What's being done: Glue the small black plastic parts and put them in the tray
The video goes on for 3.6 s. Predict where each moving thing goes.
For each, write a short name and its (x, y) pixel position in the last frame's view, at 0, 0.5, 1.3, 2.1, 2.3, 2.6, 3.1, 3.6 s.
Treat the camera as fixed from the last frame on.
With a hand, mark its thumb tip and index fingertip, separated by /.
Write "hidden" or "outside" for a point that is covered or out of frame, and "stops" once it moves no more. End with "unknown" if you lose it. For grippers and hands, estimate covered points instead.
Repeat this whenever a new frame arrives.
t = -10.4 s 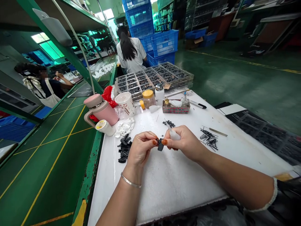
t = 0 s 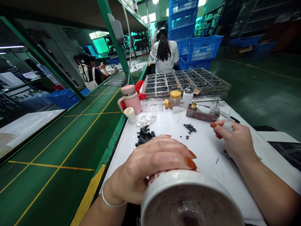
floral drink cup with lid and straw: (186, 195) (190, 196) (182, 196) (179, 194) (179, 194) (179, 195) (165, 159) (160, 147)
left hand: (185, 192)/(197, 173) (187, 189)/(200, 174) (182, 192)/(195, 178) stops

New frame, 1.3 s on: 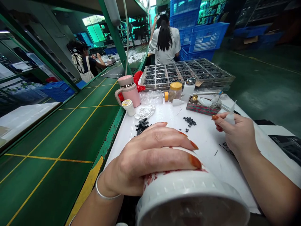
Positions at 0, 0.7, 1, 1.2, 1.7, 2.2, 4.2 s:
floral drink cup with lid and straw: (186, 191) (181, 189) (182, 190) (182, 190) (165, 152) (160, 140) (172, 188)

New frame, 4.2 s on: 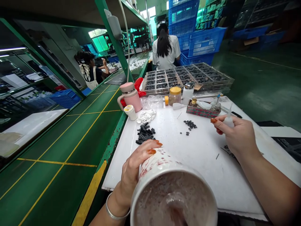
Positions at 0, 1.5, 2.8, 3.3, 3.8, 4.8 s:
floral drink cup with lid and straw: (168, 188) (166, 185) (159, 170) (161, 169) (163, 167) (160, 171)
left hand: (160, 180)/(153, 155) (156, 178)/(154, 155) (150, 147)/(151, 133) unknown

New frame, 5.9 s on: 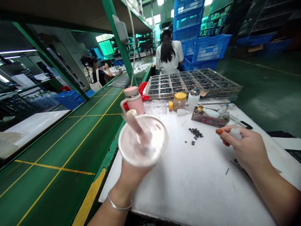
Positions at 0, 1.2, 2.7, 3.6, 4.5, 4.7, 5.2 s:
small white glue bottle: (235, 133) (237, 133) (236, 170) (200, 134) (196, 150) (196, 153) (197, 152)
small black plastic part: hidden hidden (185, 149) (167, 130) (179, 137) (180, 138) (182, 139)
right hand: (216, 131)/(220, 135) (220, 129)/(221, 134) (237, 174)/(229, 172) (184, 136)/(187, 137) (189, 143)/(187, 145) (187, 144)/(186, 147) (187, 143)/(186, 147)

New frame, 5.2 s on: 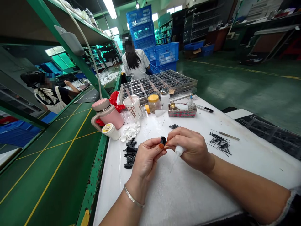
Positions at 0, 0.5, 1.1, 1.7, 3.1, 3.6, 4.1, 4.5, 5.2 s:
small white glue bottle: (179, 150) (184, 131) (187, 118) (183, 129) (180, 137) (180, 129) (189, 119) (190, 127) (185, 132)
right hand: (168, 144)/(169, 148) (169, 135)/(173, 131) (180, 118)/(177, 115) (169, 137)/(169, 131) (167, 145)/(167, 141) (172, 141)/(167, 128) (182, 123)/(185, 116) (186, 131)/(185, 126) (180, 135)/(180, 131)

